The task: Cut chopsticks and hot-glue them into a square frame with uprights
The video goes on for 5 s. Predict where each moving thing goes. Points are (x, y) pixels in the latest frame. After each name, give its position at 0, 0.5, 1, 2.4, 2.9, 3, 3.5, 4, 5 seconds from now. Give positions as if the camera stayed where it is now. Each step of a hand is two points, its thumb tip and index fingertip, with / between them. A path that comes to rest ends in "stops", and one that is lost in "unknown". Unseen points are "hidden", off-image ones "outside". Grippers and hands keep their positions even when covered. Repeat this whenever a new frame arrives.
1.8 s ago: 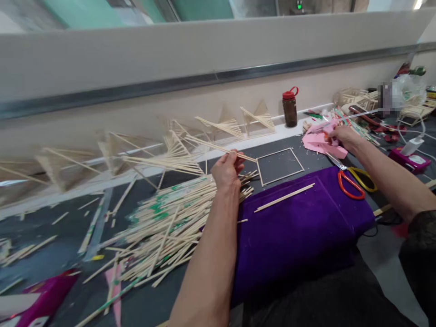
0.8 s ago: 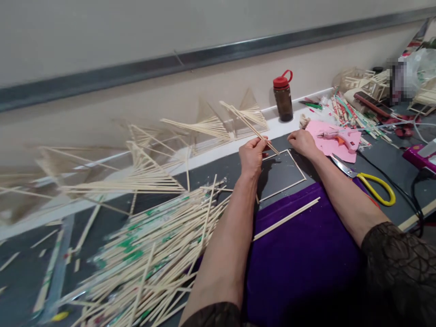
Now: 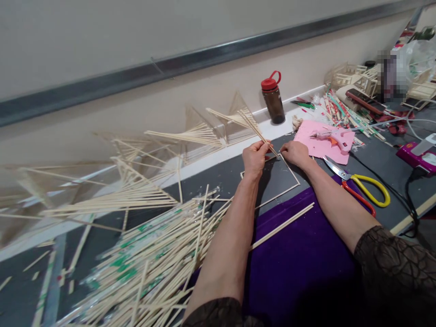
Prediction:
right hand: (284, 152)/(280, 152) (284, 153)/(279, 153) (284, 153)/(279, 154) (279, 154)/(280, 153) (280, 153)/(280, 153) (280, 153)/(280, 153) (279, 152)/(280, 153) (279, 152)/(279, 152) (276, 150)/(279, 154)

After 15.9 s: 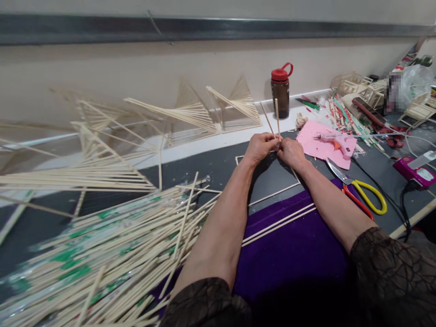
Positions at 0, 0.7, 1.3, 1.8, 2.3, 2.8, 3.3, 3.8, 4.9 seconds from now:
pink hot glue gun: (334, 140) (334, 140) (334, 140) (334, 140) (334, 140) (334, 140) (334, 140) (339, 142) (309, 136)
right hand: (277, 148)/(279, 146) (287, 142)/(278, 139) (285, 142)/(279, 142) (288, 137)/(281, 136) (283, 124)/(280, 124) (352, 170)/(355, 173) (339, 154)/(345, 151) (342, 149)/(348, 154) (307, 147)/(310, 143)

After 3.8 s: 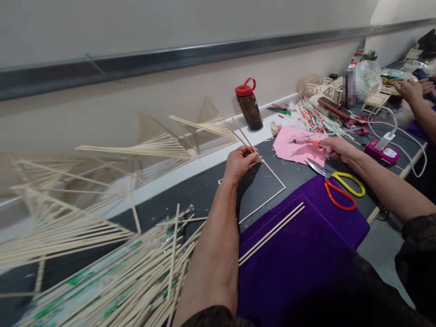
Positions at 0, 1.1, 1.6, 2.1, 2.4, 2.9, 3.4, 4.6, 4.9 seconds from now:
pink hot glue gun: (313, 140) (284, 141) (282, 140) (279, 146) (277, 147) (275, 148) stops
right hand: (317, 146)/(324, 149) (284, 152)/(286, 147) (284, 155)/(282, 147) (281, 151)/(284, 155) (279, 154)/(283, 157) (278, 156)/(279, 160) (276, 156)/(279, 156) (276, 157)/(279, 157) (275, 157)/(278, 161)

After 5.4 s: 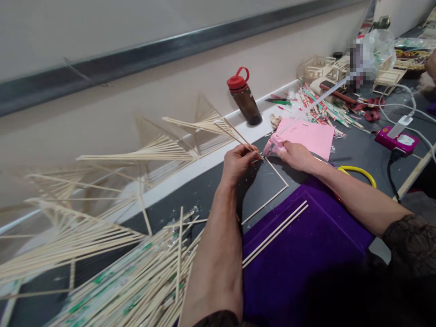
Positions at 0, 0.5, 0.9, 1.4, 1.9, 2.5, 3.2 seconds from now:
pink hot glue gun: (275, 144) (275, 144) (276, 142) (289, 127) (301, 126) (311, 136) (319, 136)
right hand: (277, 150)/(282, 151) (278, 151)/(281, 152) (278, 150)/(281, 153) (290, 133)/(294, 137) (307, 131)/(304, 131) (311, 136)/(311, 136) (263, 158)/(264, 157)

